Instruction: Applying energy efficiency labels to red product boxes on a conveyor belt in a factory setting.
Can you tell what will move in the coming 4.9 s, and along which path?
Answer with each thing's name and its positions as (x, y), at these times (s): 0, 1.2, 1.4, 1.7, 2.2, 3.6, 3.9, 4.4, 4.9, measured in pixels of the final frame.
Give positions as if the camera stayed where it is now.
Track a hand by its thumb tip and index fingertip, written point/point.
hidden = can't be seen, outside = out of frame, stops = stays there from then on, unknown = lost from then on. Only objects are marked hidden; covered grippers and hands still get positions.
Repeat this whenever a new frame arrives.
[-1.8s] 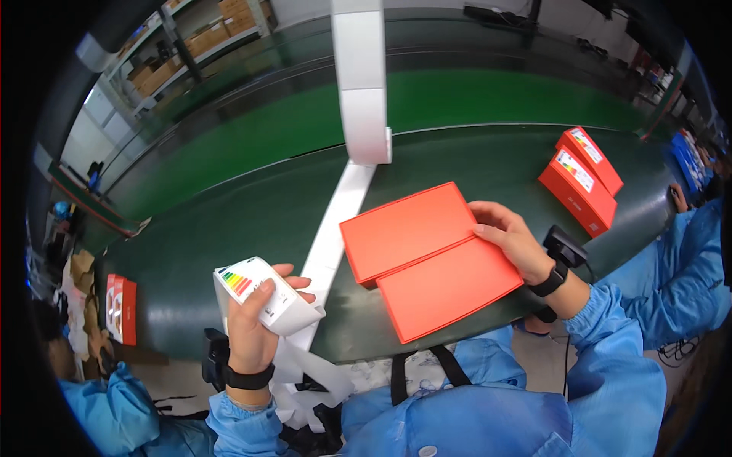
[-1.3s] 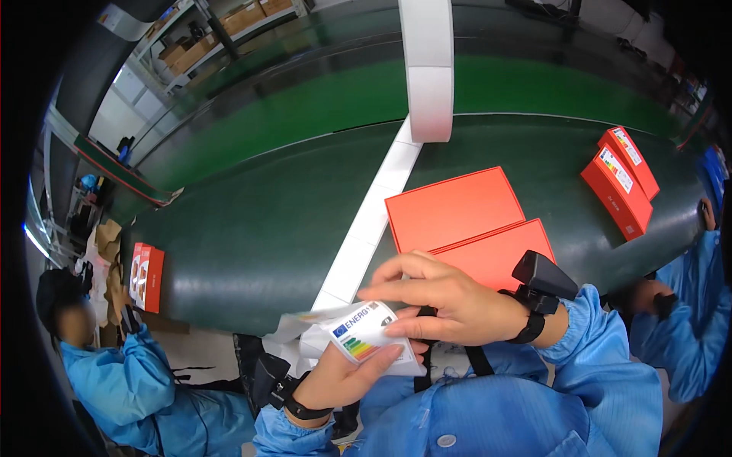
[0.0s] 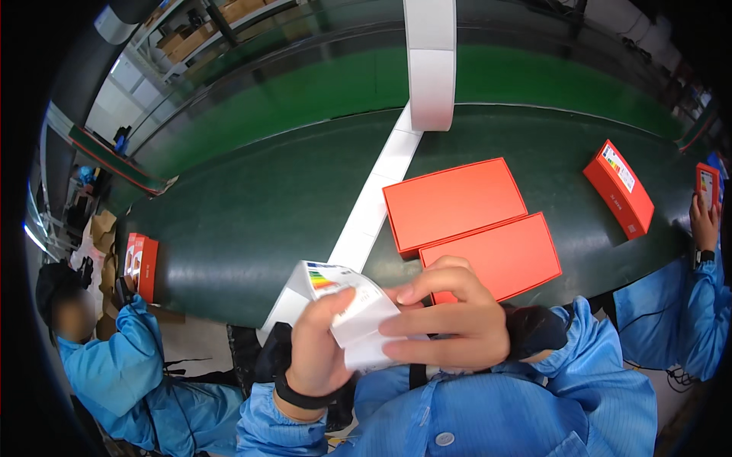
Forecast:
long strip of energy labels: (366, 223) (371, 209) (373, 209) (371, 207) (373, 204) (368, 220) stops
energy label sticker: (395, 331) (429, 214) (431, 212) (417, 219) (435, 209) stops
energy label sticker: hidden (368, 287) (368, 287) (368, 284) (368, 276) (383, 333) (488, 260) (474, 284) (472, 284)
left hand: (337, 287)/(375, 274) (399, 301)/(412, 265) (400, 301)/(413, 264) (398, 299)/(410, 264) (397, 293)/(412, 264) (337, 309)/(366, 287) (354, 330)/(378, 319) (426, 355)/(440, 327) (429, 355)/(447, 326)
right hand: (416, 345)/(397, 338) (422, 203)/(377, 178) (421, 203)/(374, 178) (421, 215)/(370, 191) (452, 180)/(441, 151) (405, 347)/(390, 334) (488, 251)/(454, 207) (464, 270)/(421, 232) (461, 270)/(418, 232)

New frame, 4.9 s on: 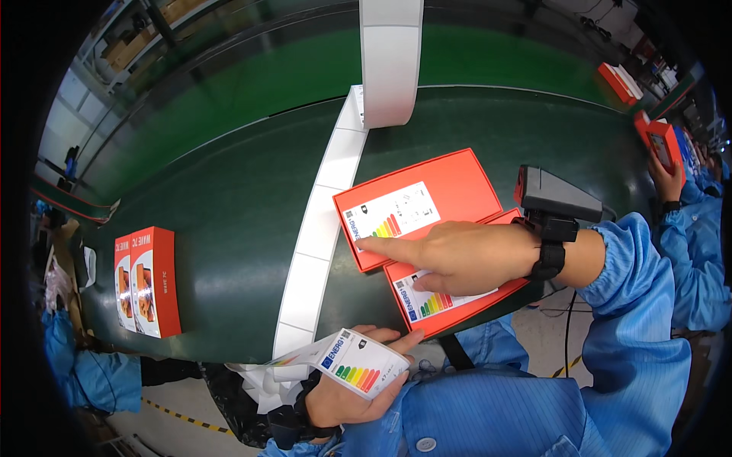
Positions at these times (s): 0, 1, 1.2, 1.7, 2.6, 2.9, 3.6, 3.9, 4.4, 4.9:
red product box: (417, 205) (418, 205) (429, 192) (590, 162) hidden hidden hidden hidden hidden hidden
red product box: (457, 290) (456, 285) (462, 270) (614, 148) hidden hidden hidden hidden hidden hidden
red product box: (154, 281) (154, 281) (154, 281) (154, 281) (179, 269) (179, 276) (224, 339) (387, 270) (414, 197) (405, 197)
red product box: (124, 282) (124, 282) (124, 282) (124, 282) (135, 276) (133, 277) (308, 372) (488, 330) (455, 267) (437, 267)
long strip of energy labels: (316, 234) (321, 224) (333, 203) (320, 229) (316, 316) (300, 308) (221, 210) (287, 236) (294, 211) (282, 246)
energy label sticker: (391, 214) (390, 219) (397, 197) hidden hidden hidden hidden hidden hidden hidden
energy label sticker: (440, 296) (434, 293) (421, 274) hidden hidden hidden hidden hidden hidden hidden
left hand: (403, 373)/(417, 342) (378, 354)/(381, 318) (323, 277)/(342, 250) (164, 373)/(150, 363) (154, 309)/(152, 303) (152, 312)/(150, 307) (322, 446)/outside (395, 387)/(431, 407) (355, 308)/(385, 290) (334, 372)/(318, 312)
right hand: (426, 282)/(372, 242) (460, 300)/(413, 229) (439, 314)/(386, 248) (583, 139)/(593, 117) (138, 242)/(150, 218) (151, 246)/(157, 225) (325, 152)/(266, 200) (507, 228)/(453, 200) (502, 217)/(493, 189) (416, 301)/(392, 275)

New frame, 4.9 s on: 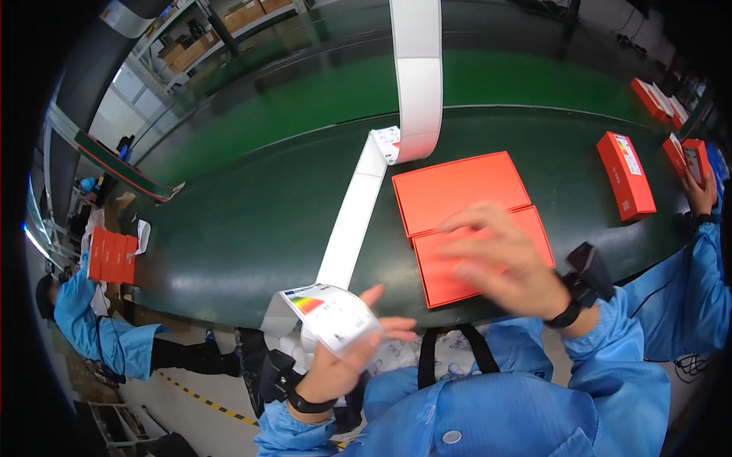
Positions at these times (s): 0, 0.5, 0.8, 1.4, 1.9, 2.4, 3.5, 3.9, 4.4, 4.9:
long strip of energy labels: (351, 223) (344, 241) (341, 250) (348, 224) (351, 197) (360, 194) (361, 191) (359, 184) (360, 203) (357, 205)
energy label sticker: (334, 316) (347, 384) (347, 387) (423, 320) (433, 192) (434, 186) (422, 194) (436, 190) stops
energy label sticker: hidden hidden hidden hidden (373, 261) (377, 261) (378, 254) (376, 249) (371, 283) (374, 307)
left hand: (379, 338)/(372, 287) (374, 411)/(394, 392) (355, 432)/(373, 374) (288, 292)/(317, 279) (410, 272)/(419, 260) (411, 271)/(423, 262) (412, 268)/(421, 251) (405, 263)/(414, 247) (400, 306)/(404, 276) (350, 299)/(369, 268)
right hand: (462, 274)/(444, 248) (360, 376)/(331, 351) (362, 383)/(341, 367) (462, 310)/(443, 291) (437, 190)/(393, 158) (434, 192)/(394, 157) (444, 188)/(411, 165) (453, 160)/(437, 137) (381, 284)/(357, 261) (385, 311)/(377, 290)

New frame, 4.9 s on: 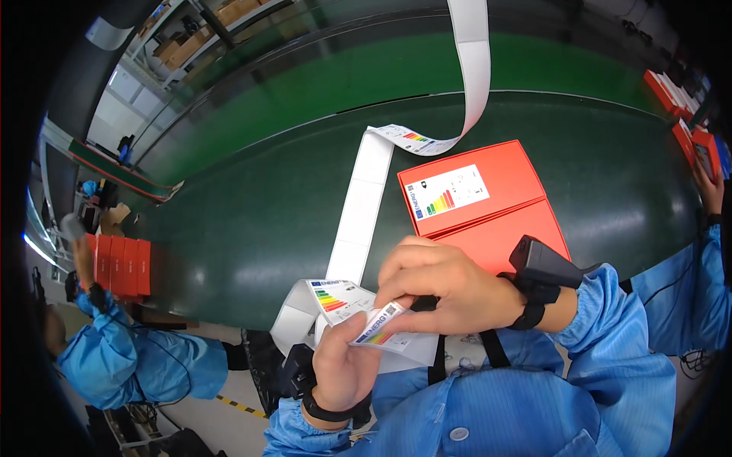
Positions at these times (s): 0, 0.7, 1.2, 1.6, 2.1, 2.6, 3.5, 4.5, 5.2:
red product box: (471, 189) (471, 189) (471, 189) (471, 189) (471, 189) (471, 189) (589, 154) hidden hidden
red product box: (501, 242) (501, 242) (501, 242) (501, 242) (501, 242) (501, 242) (580, 206) hidden hidden
long strip of energy labels: (360, 211) (366, 209) (360, 223) (359, 224) (359, 223) (359, 223) (370, 195) (363, 246) (228, 246)
energy label sticker: (447, 192) (447, 192) (447, 192) (447, 192) (447, 192) (447, 192) (570, 138) hidden hidden
energy label sticker: (382, 326) (508, 253) (480, 283) (479, 282) (479, 283) (472, 282) (539, 185) hidden hidden
left hand: (356, 317)/(376, 280) (348, 322)/(376, 284) (426, 358)/(456, 321) (425, 359)/(454, 323) (426, 361)/(454, 324) (432, 362)/(459, 324) (321, 331)/(325, 293) outside outside
right hand: (394, 330)/(384, 310) (519, 233)/(481, 183) (471, 262)/(412, 244) (467, 263)/(407, 241) (467, 261)/(406, 239) (476, 266)/(440, 238) (539, 218)/(524, 163) (385, 323)/(343, 296) (390, 26)/(379, 7)

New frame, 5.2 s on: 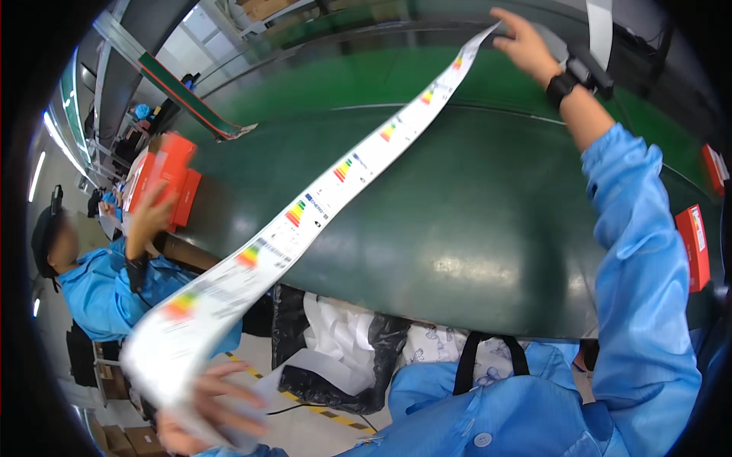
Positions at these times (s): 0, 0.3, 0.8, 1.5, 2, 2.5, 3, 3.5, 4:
red product box: (169, 168) (169, 168) (169, 168) (169, 168) (222, 204) (429, 199) (542, 266) stops
long strip of energy labels: (326, 194) (380, 181) (367, 183) (328, 235) (328, 234) (307, 214) (440, 200) (445, 212) (434, 243)
energy label sticker: hidden hidden hidden hidden hidden (281, 283) (388, 309) (423, 326) (436, 372)
left hand: (215, 439)/(244, 427) (355, 389)/(396, 360) (317, 318)/(335, 287) (236, 260)/(231, 256) (257, 256)/(249, 246) (318, 310)/(321, 275) (423, 351)/(430, 312) (459, 360)/(461, 314) (438, 381)/(445, 328)
right hand: (498, 42)/(491, 21) (479, 183)/(469, 178) (411, 192)/(402, 183) (269, 167)/(284, 148) (283, 159)/(293, 166) (516, 225)/(503, 155) (600, 259)/(595, 226) (508, 330)/(504, 273) (450, 359)/(438, 347)

